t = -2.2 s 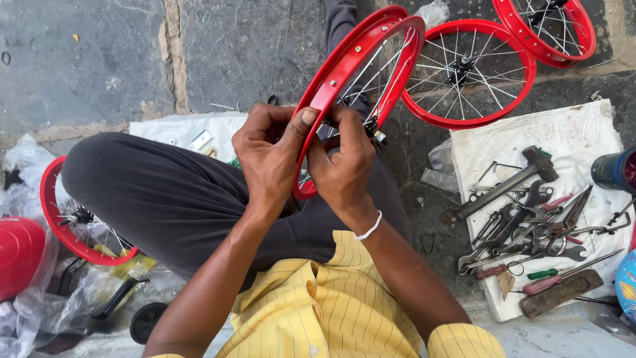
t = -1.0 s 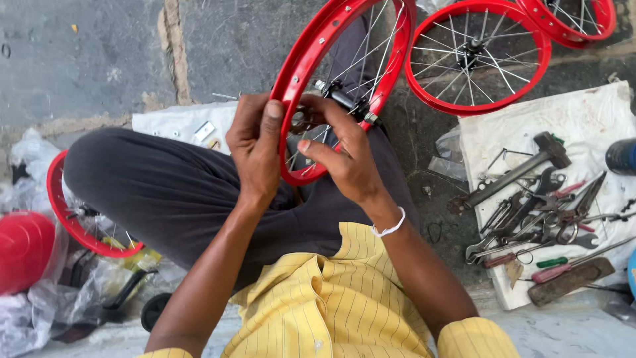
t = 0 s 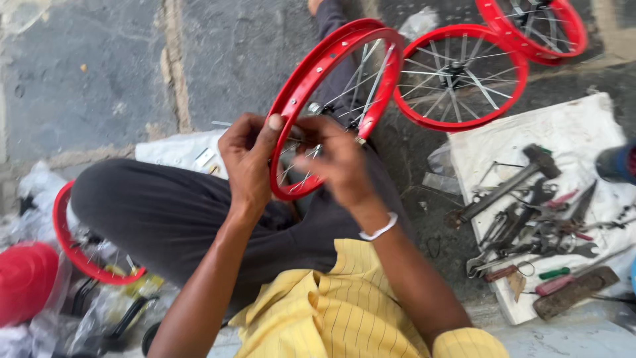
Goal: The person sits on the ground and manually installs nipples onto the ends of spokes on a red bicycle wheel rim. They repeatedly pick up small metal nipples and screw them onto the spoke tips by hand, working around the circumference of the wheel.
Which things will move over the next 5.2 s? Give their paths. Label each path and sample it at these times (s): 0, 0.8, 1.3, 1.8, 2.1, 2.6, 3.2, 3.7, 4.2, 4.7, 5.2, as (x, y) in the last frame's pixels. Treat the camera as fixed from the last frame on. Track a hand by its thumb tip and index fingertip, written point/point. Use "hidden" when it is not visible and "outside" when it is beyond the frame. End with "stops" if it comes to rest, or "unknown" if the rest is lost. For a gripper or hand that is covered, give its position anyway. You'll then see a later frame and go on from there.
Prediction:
red spoked bicycle wheel: (336, 107) (341, 109) (335, 106) (336, 108) (338, 104) (328, 105) (314, 111) (325, 116) (325, 119) (320, 118) (320, 124)
small round metal spoke wrench: (294, 147) (303, 145) (301, 142) (303, 140) (306, 143) (293, 139) (264, 115) (281, 123) (283, 126) (286, 129) (284, 132)
left hand: (280, 115)/(283, 131) (283, 124)/(288, 132) (282, 124)/(294, 130) (285, 125)/(292, 133) (289, 123)/(293, 135) (275, 108)/(275, 102) (242, 107)/(245, 114) (257, 111)/(255, 109) (261, 111)/(270, 111) (274, 106)/(282, 105) (274, 111)/(280, 112)
right hand: (292, 155)/(296, 128) (295, 143)/(310, 128) (295, 149)/(304, 139) (308, 142)/(314, 126) (300, 143)/(304, 131) (295, 149)/(299, 135) (272, 134)/(268, 104) (282, 135)/(287, 120) (267, 131)/(284, 117) (273, 125)/(289, 105) (272, 130)/(289, 116)

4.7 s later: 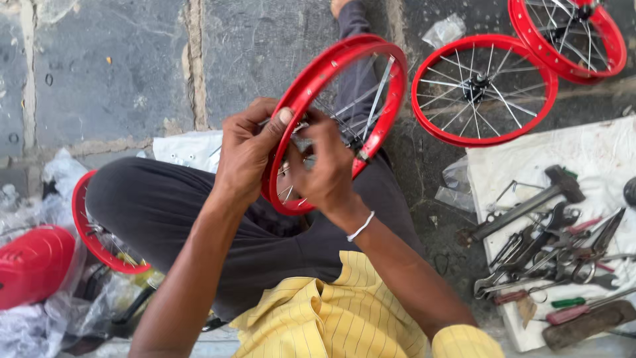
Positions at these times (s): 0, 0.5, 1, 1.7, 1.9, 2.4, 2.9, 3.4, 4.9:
red spoked bicycle wheel: (335, 121) (335, 127) (333, 121) (323, 118) (336, 108) (333, 119) (340, 126) (334, 119) (347, 117)
small round metal spoke wrench: (301, 130) (299, 133) (305, 127) (341, 122) (327, 117) (309, 127) (326, 141) (329, 131) (319, 133)
left hand: (291, 107)/(299, 106) (291, 112)/(297, 113) (288, 109)/(291, 111) (307, 65)/(317, 57) (296, 103)/(303, 85) (286, 115)/(294, 119) (304, 127)/(304, 136) (301, 117)/(314, 125) (298, 119)/(303, 127)
right hand: (290, 125)/(306, 106) (288, 130)/(305, 118) (292, 125)/(306, 116) (328, 125)/(342, 113) (325, 133)/(334, 111) (307, 133)/(308, 118) (310, 144)/(315, 125) (319, 145)/(327, 126) (310, 145)/(316, 111)

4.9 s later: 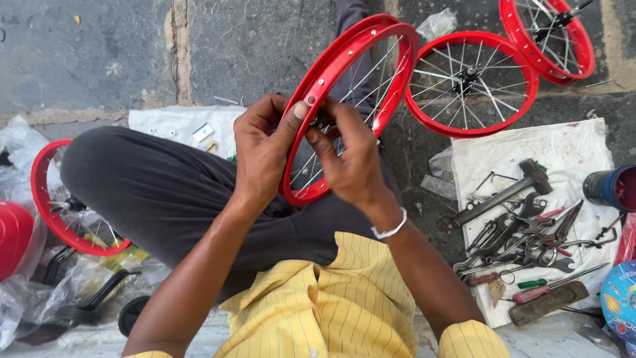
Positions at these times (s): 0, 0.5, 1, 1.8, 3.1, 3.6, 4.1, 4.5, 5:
red spoked bicycle wheel: (350, 107) (352, 110) (336, 115) (343, 111) (353, 97) (358, 111) (344, 104) (344, 99) (347, 108)
small round metal spoke wrench: (320, 122) (322, 132) (319, 129) (304, 134) (317, 126) (339, 135) (300, 132) (306, 122) (313, 128)
left hand: (300, 107)/(303, 116) (307, 109)/(316, 110) (311, 89)/(315, 89) (290, 117)/(286, 122) (304, 105)/(308, 106) (316, 102)/(317, 85) (282, 112)/(285, 129) (286, 102)/(294, 116) (290, 115)/(301, 120)
right hand: (310, 135)/(319, 99) (314, 138)/(324, 121) (316, 138)/(324, 124) (299, 140)/(285, 109) (306, 127)/(315, 113) (330, 148)/(345, 129) (299, 144)/(287, 124) (301, 125)/(313, 114) (299, 133)/(315, 124)

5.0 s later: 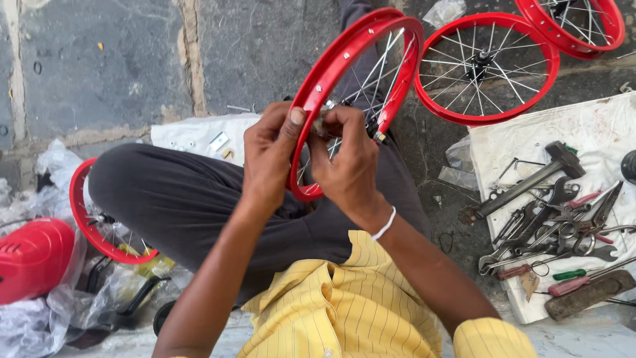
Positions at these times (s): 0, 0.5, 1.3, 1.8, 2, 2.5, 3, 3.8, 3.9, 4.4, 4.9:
red spoked bicycle wheel: (355, 101) (344, 99) (348, 105) (346, 103) (337, 110) (356, 95) (353, 104) (364, 102) (354, 111) (363, 98) (367, 94)
small round metal spoke wrench: (321, 124) (333, 101) (311, 108) (314, 108) (327, 107) (320, 104) (319, 121) (334, 123) (324, 129) stops
left hand: (296, 112)/(309, 117) (303, 61)/(310, 56) (287, 91)/(295, 94) (301, 87)/(308, 92) (307, 49)/(308, 64) (300, 96)/(304, 78) (298, 103)/(307, 119) (318, 103)/(324, 93) (316, 91)/(320, 80) (316, 119)/(314, 104) (307, 110)/(304, 115)
right hand: (307, 130)/(323, 120) (329, 117)/(341, 101) (299, 108)/(317, 93) (306, 111)/(316, 94) (322, 119)/(334, 109) (317, 130)/(324, 97) (311, 132)/(316, 98) (329, 120)/(333, 108) (326, 130)/(330, 117) (323, 137)/(323, 108) (313, 127)/(328, 111)

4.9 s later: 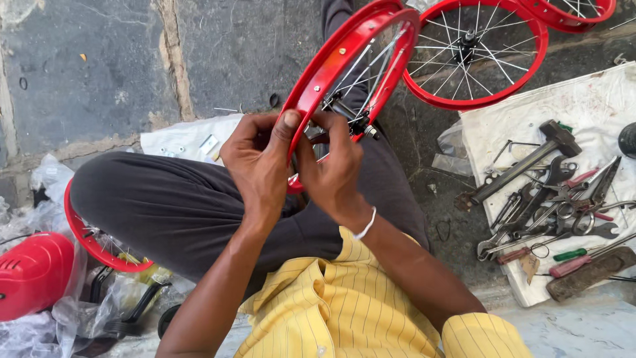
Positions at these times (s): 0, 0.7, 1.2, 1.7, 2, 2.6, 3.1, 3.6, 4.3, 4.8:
red spoked bicycle wheel: (348, 92) (350, 95) (341, 98) (334, 105) (325, 96) (334, 95) (326, 102) (341, 93) (322, 98) (333, 99)
small round metal spoke wrench: (311, 129) (305, 138) (308, 132) (326, 136) (306, 135) (309, 127) (299, 120) (305, 134) (284, 107) (298, 105)
left hand: (288, 112)/(287, 117) (292, 108)/(298, 113) (287, 112)/(288, 110) (300, 83)/(294, 110) (282, 119)/(285, 130) (287, 110)/(301, 123) (271, 107)/(287, 124) (284, 117)/(290, 124) (257, 88)/(262, 93) (270, 88)/(276, 91)
right hand: (296, 129)/(310, 112) (300, 134)/(306, 122) (295, 120)/(306, 106) (315, 143)/(328, 125) (307, 142)/(309, 118) (303, 133)/(305, 118) (289, 138)/(296, 128) (300, 133)/(305, 119) (280, 122)/(270, 79) (280, 107)/(297, 83)

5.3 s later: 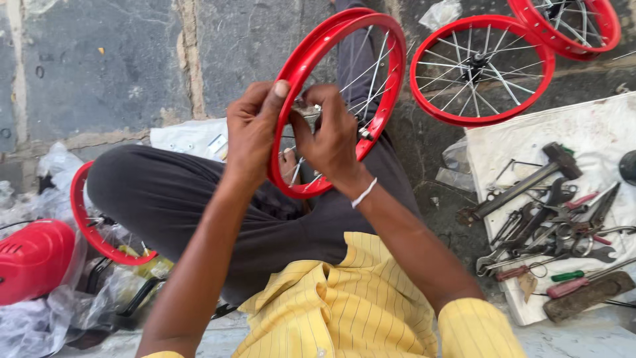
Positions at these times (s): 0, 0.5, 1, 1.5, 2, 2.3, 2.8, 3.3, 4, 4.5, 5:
small round metal spoke wrench: (308, 111) (296, 116) (329, 126) (305, 112) (311, 115) (301, 107) (296, 117) (309, 117) (303, 117) (309, 114) (308, 120)
left hand: (281, 91)/(293, 93) (283, 81)/(286, 73) (289, 103)/(295, 94) (280, 98)/(290, 108) (288, 100)/(294, 104) (280, 98)/(296, 102) (275, 100)/(289, 105) (288, 104)/(296, 109) (283, 104)/(291, 100) (283, 105)/(290, 102) (286, 106)/(294, 113)
right hand: (290, 114)/(303, 102) (288, 118)/(296, 98) (321, 141)/(338, 122) (294, 126)/(305, 106) (308, 115)/(312, 100) (305, 116)/(310, 100) (293, 127)/(302, 102) (302, 118)/(312, 106) (303, 129)/(310, 108) (299, 131)/(312, 102) (303, 119)/(312, 110)

